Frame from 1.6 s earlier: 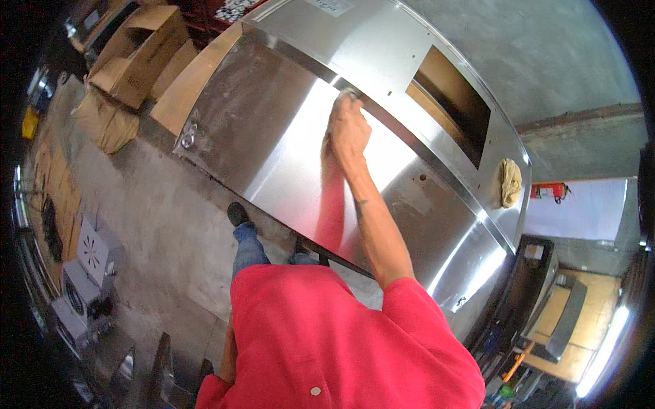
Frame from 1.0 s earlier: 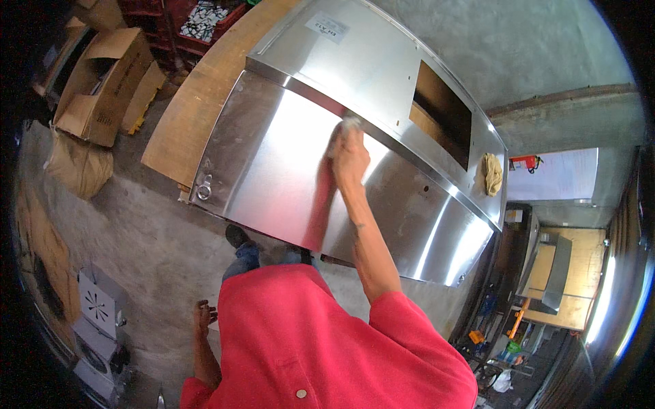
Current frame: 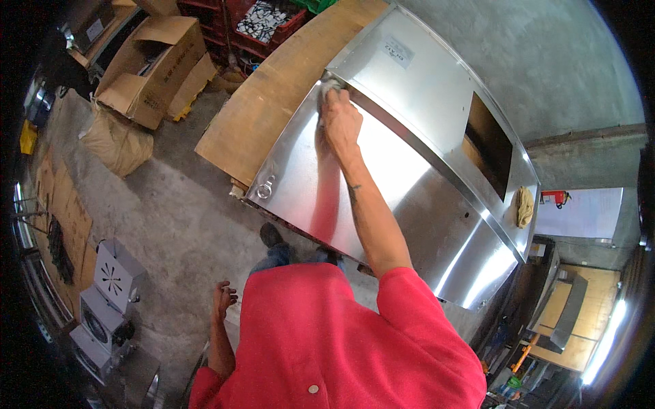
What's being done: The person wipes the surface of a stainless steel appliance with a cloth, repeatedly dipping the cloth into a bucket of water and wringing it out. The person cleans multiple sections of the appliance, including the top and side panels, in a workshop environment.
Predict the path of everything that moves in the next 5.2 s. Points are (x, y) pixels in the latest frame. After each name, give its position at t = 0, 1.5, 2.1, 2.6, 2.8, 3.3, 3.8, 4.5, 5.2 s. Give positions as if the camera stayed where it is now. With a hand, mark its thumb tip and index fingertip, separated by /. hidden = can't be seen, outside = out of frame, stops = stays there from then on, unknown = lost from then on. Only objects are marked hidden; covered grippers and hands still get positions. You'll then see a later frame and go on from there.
grey cleaning cloth: (330, 89) (266, 238) (338, 235) (305, 266) (312, 290) (302, 262) (327, 225) (347, 123) (350, 127)
left hand: (226, 288)/(227, 282) (239, 236)/(259, 227) (306, 292)/(294, 282) outside/(503, 405) outside (508, 392)/(524, 380) (356, 239)/(346, 197) (325, 83)/(320, 82) (335, 94)/(332, 94)
right hand: (328, 102)/(331, 95) (293, 258)/(285, 248) (364, 269)/(349, 265) (334, 316)/(323, 309) (333, 342)/(323, 335) (318, 312)/(308, 308) (359, 223)/(351, 229) (414, 93)/(428, 102) (411, 99)/(427, 102)

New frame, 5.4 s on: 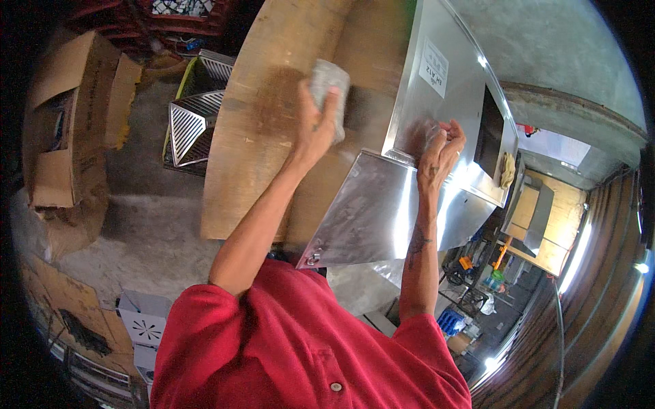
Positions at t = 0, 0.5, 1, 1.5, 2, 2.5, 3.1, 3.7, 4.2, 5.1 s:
grey cleaning cloth: (330, 90) (316, 101) (165, 46) (340, 251) (323, 308) (376, 294) (455, 168) (452, 157) (452, 157) (443, 168)
left hand: (339, 92)/(323, 84) (347, 128)/(329, 111) (216, 102)/(189, 80) (399, 326)/(397, 311) (404, 297)/(400, 287) (443, 278)/(442, 271) (455, 255)/(450, 249) (472, 183)/(472, 180) (469, 174)/(471, 167) (473, 180)/(476, 174)
right hand: (443, 131)/(452, 123) (428, 128)/(441, 121) (418, 220)/(428, 209) (380, 317)/(387, 306) (339, 313)/(335, 311) (391, 297)/(389, 297) (467, 236)/(465, 232) (452, 230)/(450, 230) (440, 173)/(440, 171) (429, 179)/(430, 172)

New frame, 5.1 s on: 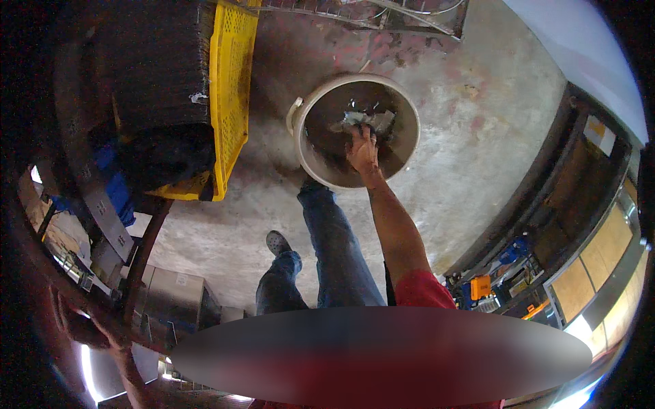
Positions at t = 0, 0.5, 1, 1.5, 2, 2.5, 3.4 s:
grey cleaning cloth: (366, 123) (343, 137) (334, 136) (355, 152) (363, 171) (383, 182) (402, 197)
left hand: (87, 304)/(59, 295) (94, 312)/(66, 301) (88, 309)/(59, 293) (82, 286)/(55, 269) (88, 273)/(60, 256) (91, 269)/(64, 255) unknown
right hand: (348, 145)/(357, 127) (351, 143)/(359, 127) (335, 136)/(329, 130) (364, 136)/(352, 139) (365, 144)/(361, 140) (373, 145)/(379, 141) (407, 144)/(399, 141)

